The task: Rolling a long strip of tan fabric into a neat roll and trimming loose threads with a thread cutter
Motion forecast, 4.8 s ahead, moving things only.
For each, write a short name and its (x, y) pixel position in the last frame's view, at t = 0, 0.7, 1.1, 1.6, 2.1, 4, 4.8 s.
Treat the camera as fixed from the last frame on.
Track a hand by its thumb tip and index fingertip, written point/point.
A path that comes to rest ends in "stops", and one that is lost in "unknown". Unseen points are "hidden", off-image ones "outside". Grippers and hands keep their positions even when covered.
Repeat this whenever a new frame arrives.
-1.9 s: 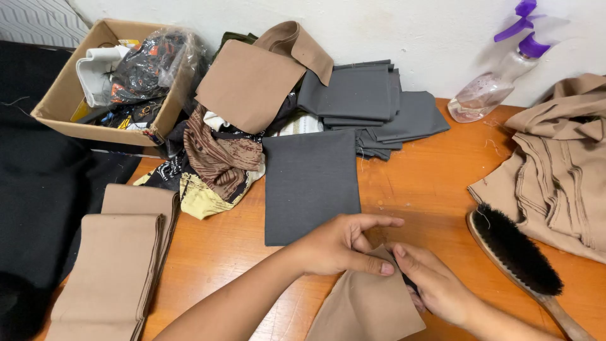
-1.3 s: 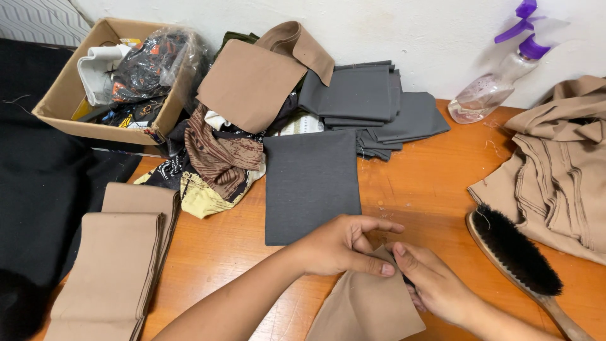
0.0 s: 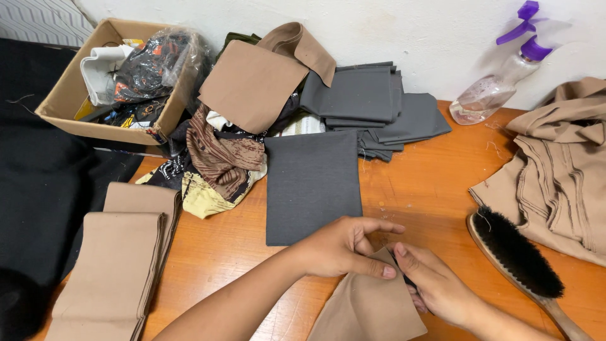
long tan fabric strip: (368, 306) (368, 307) (377, 287) (369, 283) (372, 285) outside outside
black thread cutter: (408, 279) (408, 280) (433, 263) (427, 263) (430, 264) hidden hidden
left hand: (390, 274)/(408, 233) (390, 275)/(407, 231) (376, 227)/(392, 223) (360, 204)/(363, 198) (350, 190)/(355, 185) outside outside
right hand: (397, 247)/(385, 275) (397, 244)/(397, 273) (428, 245)/(427, 246) (389, 252)/(428, 256) (391, 256)/(429, 256) outside outside

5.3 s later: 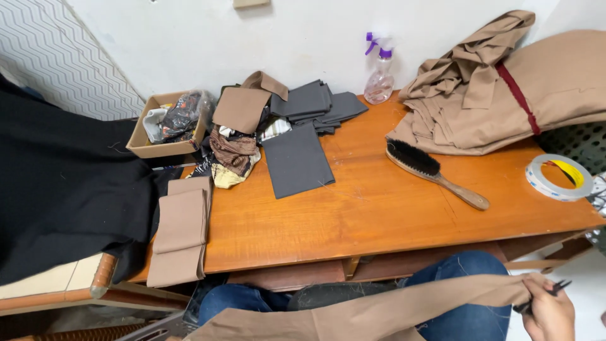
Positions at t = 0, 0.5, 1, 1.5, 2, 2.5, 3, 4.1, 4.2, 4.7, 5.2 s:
long tan fabric strip: (379, 314) (380, 329) (332, 339) (344, 310) (348, 334) outside outside outside outside (359, 332) (357, 334)
black thread cutter: (540, 297) (492, 266) (348, 289) (377, 205) (397, 213) stops
right hand: (525, 278)/(537, 283) (461, 272)/(491, 270) (327, 296)/(341, 278) (370, 207)/(379, 198) (353, 314)/(354, 305) (358, 338)/(345, 337) (361, 330)/(353, 328) outside/(351, 308) (359, 334)/(354, 316) (372, 319)/(368, 307) (373, 317)/(367, 307)

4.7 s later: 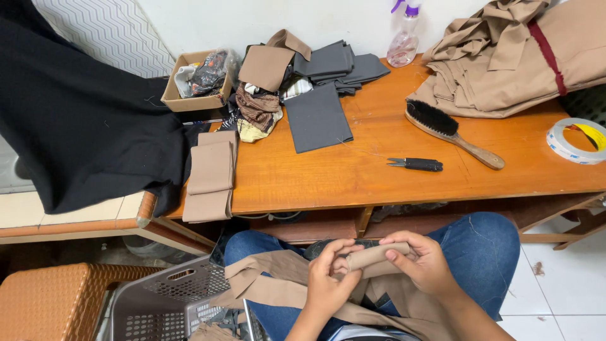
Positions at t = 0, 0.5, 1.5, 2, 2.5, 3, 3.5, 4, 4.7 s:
long tan fabric strip: (375, 261) (373, 262) (371, 263) (363, 265) (369, 259) (374, 264) (378, 259) (373, 264) (362, 265)
left hand: (358, 268)/(356, 246) (341, 260)/(356, 257) (377, 267)/(370, 250) (369, 267)/(369, 254) (368, 260)/(367, 252) (375, 267)/(371, 244) (373, 262)/(371, 250) (363, 264)/(356, 238) (365, 266)/(359, 246)
right hand: (387, 252)/(384, 243) (388, 252)/(382, 245) (403, 252)/(378, 222) (389, 249)/(371, 229) (393, 255)/(384, 239) (385, 248)/(372, 245) (402, 265)/(387, 236) (387, 260)/(375, 247) (385, 260)/(365, 233)

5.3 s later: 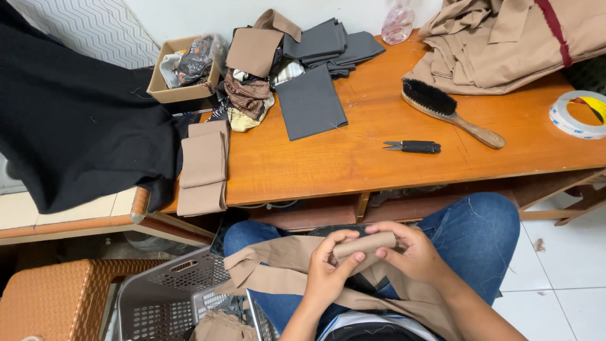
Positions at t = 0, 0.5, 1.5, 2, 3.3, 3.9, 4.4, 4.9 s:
left hand: (362, 254)/(356, 235) (359, 254)/(350, 230) (352, 261)/(357, 245) (357, 260)/(353, 246) (354, 265)/(338, 246) (350, 255)/(347, 241) (352, 257)/(348, 243) (355, 261)/(349, 249)
right hand: (376, 257)/(368, 226) (369, 249)/(363, 233) (373, 256)/(365, 238) (379, 270)/(374, 232) (364, 259)/(365, 240) (371, 270)/(359, 230) (367, 265)/(359, 237) (360, 259)/(364, 247)

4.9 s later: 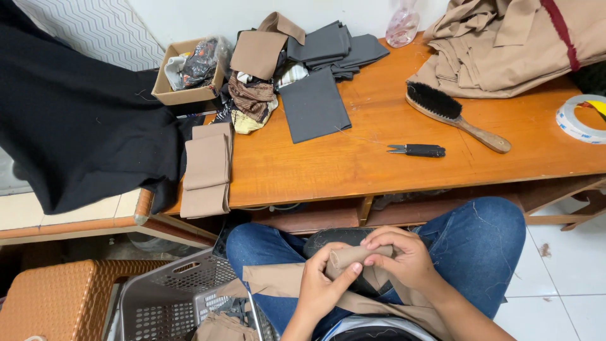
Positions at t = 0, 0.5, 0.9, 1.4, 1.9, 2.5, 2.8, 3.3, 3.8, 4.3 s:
long tan fabric strip: (360, 258) (361, 253) (357, 250) (358, 256) (359, 256) (374, 228) (362, 233) (358, 246) (356, 246) (365, 240)
left hand: (359, 265)/(353, 253) (355, 262)/(341, 233) (352, 255)/(345, 240) (359, 263)/(350, 246) (359, 264)/(341, 235) (362, 240)/(354, 211) (371, 251)/(366, 218) (371, 255)/(355, 226) (364, 247)/(351, 235) (350, 256)/(336, 220)
right hand: (363, 263)/(368, 251) (373, 255)/(363, 242) (379, 267)/(358, 229) (377, 274)/(368, 229) (372, 256)/(368, 236) (385, 233)/(385, 208) (383, 241)/(371, 204) (394, 245)/(361, 215) (370, 250)/(354, 215) (374, 238)/(375, 231)

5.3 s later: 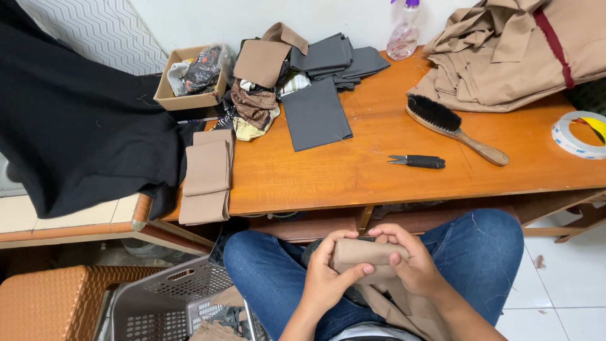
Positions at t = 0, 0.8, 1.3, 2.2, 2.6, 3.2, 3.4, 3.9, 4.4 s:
long tan fabric strip: (369, 255) (379, 272) (371, 270) (368, 256) (369, 255) (370, 246) (366, 252) (371, 249) (355, 245)
left hand: (371, 267)/(356, 238) (380, 280)/(375, 264) (380, 279)/(376, 266) (365, 265)/(359, 239) (368, 264)/(354, 232) (366, 258)/(362, 238) (361, 261)/(361, 241) (366, 257)/(357, 239) (350, 248)/(346, 234)
right hand: (393, 256)/(371, 235) (444, 230)/(381, 221) (406, 244)/(369, 231) (380, 259)/(376, 241) (379, 256)/(372, 238) (388, 262)/(376, 217) (376, 260)/(369, 236) (388, 255)/(378, 217) (376, 280)/(361, 230)

